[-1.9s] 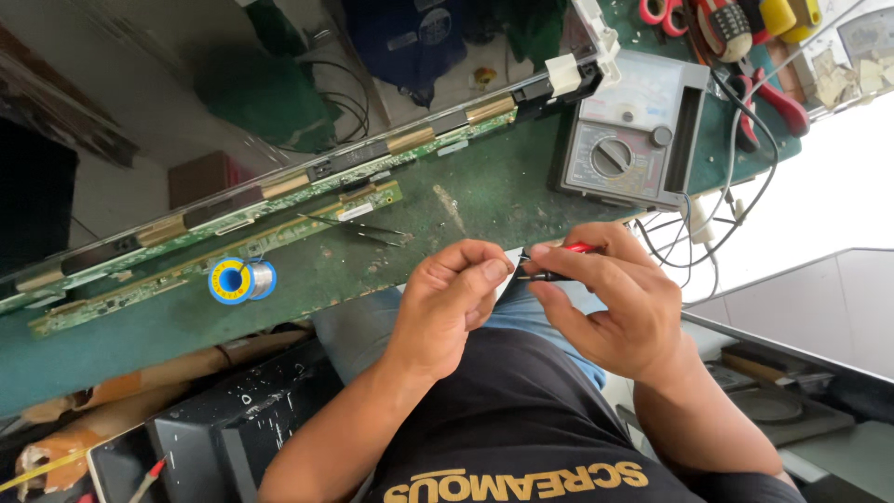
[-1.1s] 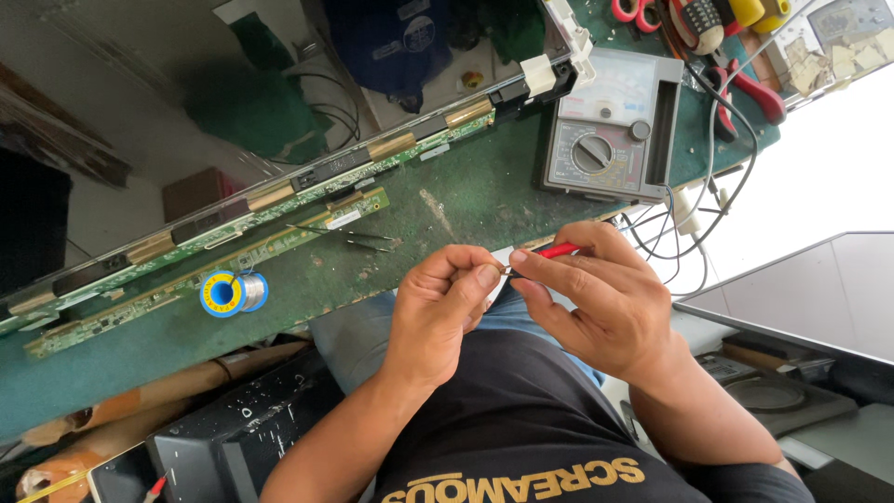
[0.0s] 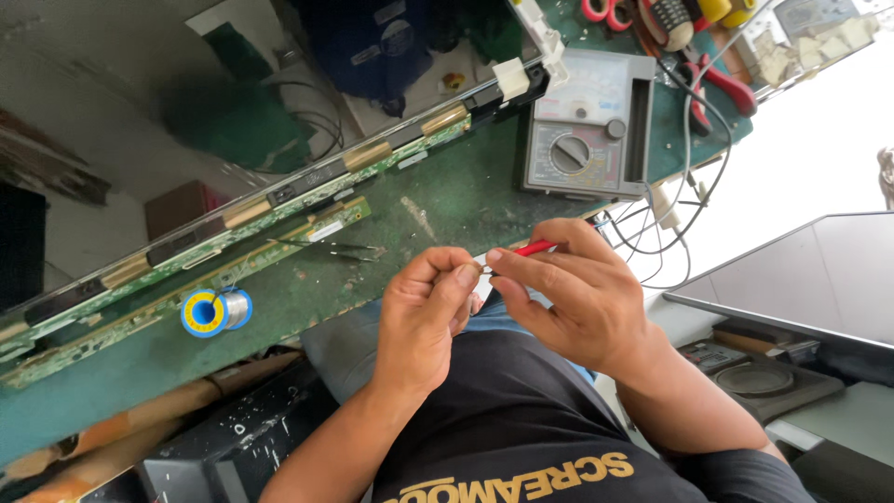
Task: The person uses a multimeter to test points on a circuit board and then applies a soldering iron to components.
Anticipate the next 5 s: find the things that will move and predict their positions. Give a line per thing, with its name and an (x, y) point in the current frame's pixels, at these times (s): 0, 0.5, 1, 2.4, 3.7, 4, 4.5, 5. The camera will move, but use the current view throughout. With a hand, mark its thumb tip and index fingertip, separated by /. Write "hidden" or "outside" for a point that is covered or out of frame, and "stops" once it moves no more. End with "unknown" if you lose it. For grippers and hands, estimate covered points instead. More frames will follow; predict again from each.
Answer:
red and black multimeter probes: (527, 253) (527, 252) (528, 252) (528, 253) (515, 280) (489, 328) (509, 317) (461, 310)
left hand: (471, 276)/(475, 273) (472, 275)/(477, 273) (471, 276)/(476, 273) (464, 272)/(471, 266) (421, 255)/(421, 258) (406, 233)/(402, 238) (311, 275)/(320, 259) (311, 300)/(298, 277)
right hand: (510, 286)/(493, 266) (508, 279)/(494, 262) (510, 279)/(493, 265) (510, 276)/(498, 261) (491, 290)/(484, 262) (479, 346)/(475, 328) (488, 324)/(493, 321) (468, 320)/(463, 314)

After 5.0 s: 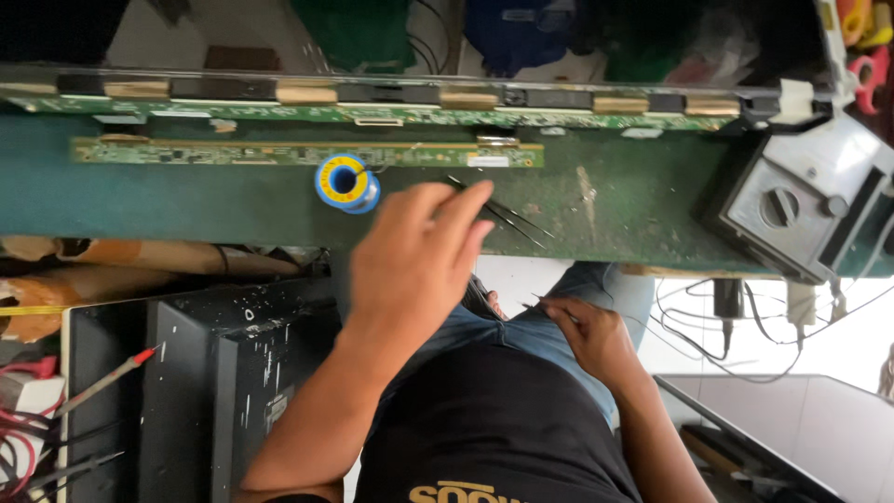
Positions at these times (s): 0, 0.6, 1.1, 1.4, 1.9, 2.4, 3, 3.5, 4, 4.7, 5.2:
red and black multimeter probes: (545, 307) (512, 318) hidden hidden hidden hidden hidden hidden hidden hidden hidden
blue and yellow solder spool: (346, 184) (253, 223) (60, 182) stops
black tweezers: (503, 214) (503, 214) (503, 214) (510, 206) (640, 199) (644, 186) (646, 174) stops
long green circuit board with white label and ribbon tabs: (307, 152) (307, 152) (307, 152) (336, 156) (391, 205) (392, 208) (399, 213) (408, 211) (430, 214) (441, 213) (450, 208)
left hand: (485, 228)/(486, 199) (266, 234)/(234, 195) (106, 205)/(117, 203) (373, 219)/(329, 171) (411, 238)/(404, 204) (386, 207)/(394, 185) (400, 208)/(401, 187) (393, 217)/(394, 180) (297, 241)/(285, 233) (206, 238)/(192, 233) (196, 245)/(182, 235)
right hand: (549, 321)/(542, 313) (553, 337)/(541, 334) (517, 254)/(544, 212) (532, 227)/(544, 228) (652, 230)/(658, 231) (647, 214)/(673, 204) (589, 244)/(597, 224) (539, 208)/(543, 215) (543, 211)/(551, 223) (560, 224)/(562, 224) (570, 189)/(575, 194)

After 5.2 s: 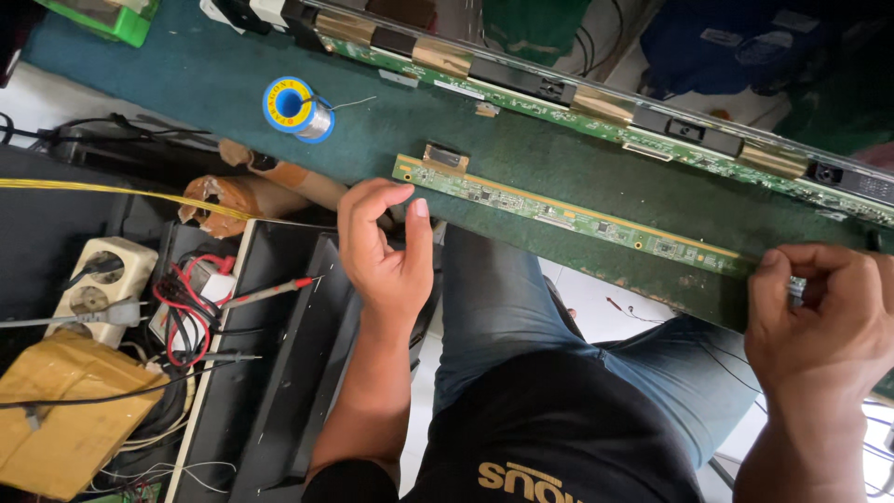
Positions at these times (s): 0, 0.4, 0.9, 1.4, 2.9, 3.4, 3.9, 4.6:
long green circuit board with white label and ribbon tabs: (601, 226) (600, 224) (553, 187) (549, 180) (574, 161) stops
left hand: (414, 210)/(408, 198) (414, 208)/(406, 198) (563, 255)/(551, 197) (556, 263)/(545, 196) unknown
right hand: (784, 263)/(788, 271) (771, 257)/(777, 259) (634, 324)/(658, 286) (792, 386)/(803, 360) outside outside outside outside

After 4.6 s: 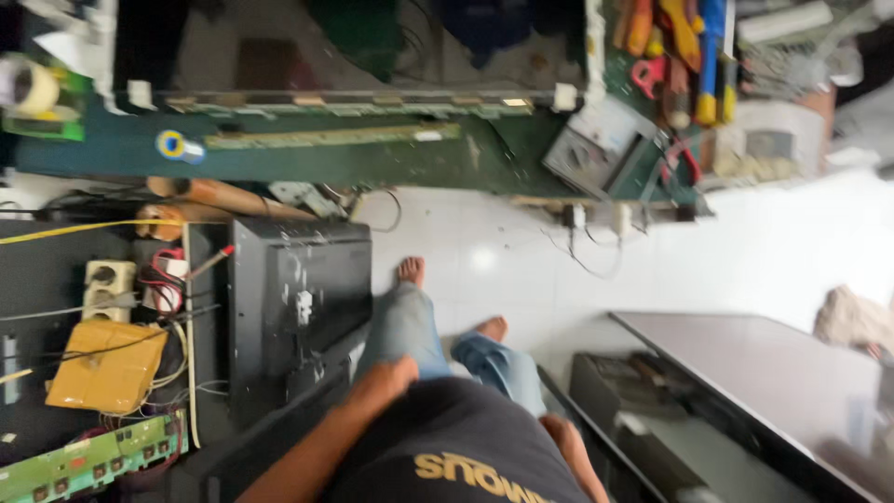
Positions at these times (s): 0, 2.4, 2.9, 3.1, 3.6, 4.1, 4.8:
green circuit board strip with orange pads: hidden hidden hidden hidden (450, 272) (456, 309) (476, 422)
left hand: (414, 388)/(416, 384) (488, 116)/(472, 106) (473, 122)/(465, 103) (458, 132)/(445, 112) (471, 283)/(468, 280) (457, 350)/(462, 298) (443, 473)/(443, 394)
right hand: (536, 437)/(540, 443) (498, 285)/(499, 277) (502, 292)/(503, 284) (498, 289)/(499, 280) (495, 315)/(494, 312) (663, 374)/(667, 355) outside/(751, 476)

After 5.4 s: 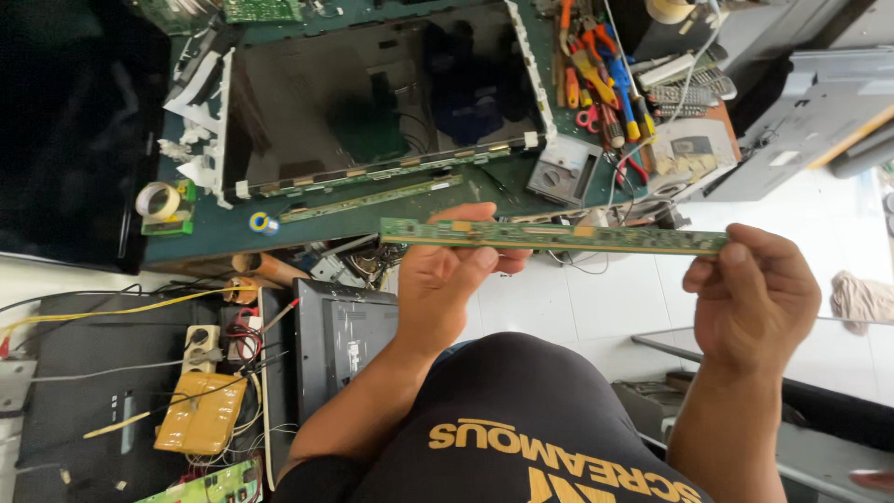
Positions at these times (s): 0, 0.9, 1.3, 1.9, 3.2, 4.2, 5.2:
green circuit board strip with orange pads: (555, 236) (512, 214) (508, 217) (516, 213) (510, 219) (515, 285) (418, 231)
dark plastic stool: hidden hidden hidden hidden hidden outside (529, 375)
left hand: (491, 259)/(494, 220) (439, 238)/(443, 199) (434, 242)/(437, 205) (428, 227)/(434, 196) (426, 235)/(424, 203) (538, 285)/(544, 277) (372, 247)/(372, 238)
right hand: (728, 252)/(733, 241) (708, 227)/(712, 219) (703, 230)/(708, 220) (725, 249)/(729, 239) (684, 264)/(684, 245) outside (523, 374)/(525, 391)

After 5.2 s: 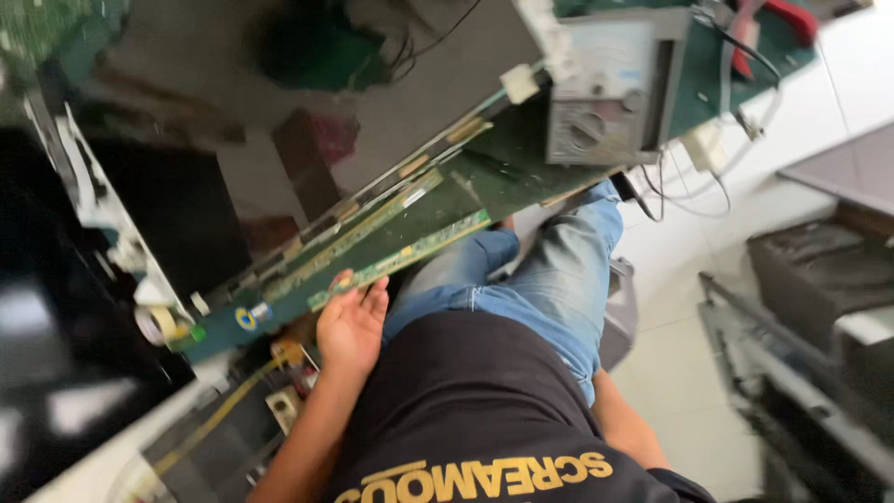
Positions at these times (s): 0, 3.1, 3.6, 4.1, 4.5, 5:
green circuit board strip with orange pads: (401, 258) (390, 244) stops
orange-handled soldering iron: hidden hidden hidden (601, 352) (632, 278) (549, 269)
left hand: (357, 302)/(352, 288) (553, 184)/(557, 169) (556, 204)/(559, 191) (498, 256)/(495, 246) (406, 289)/(404, 281) (398, 268)/(364, 233)

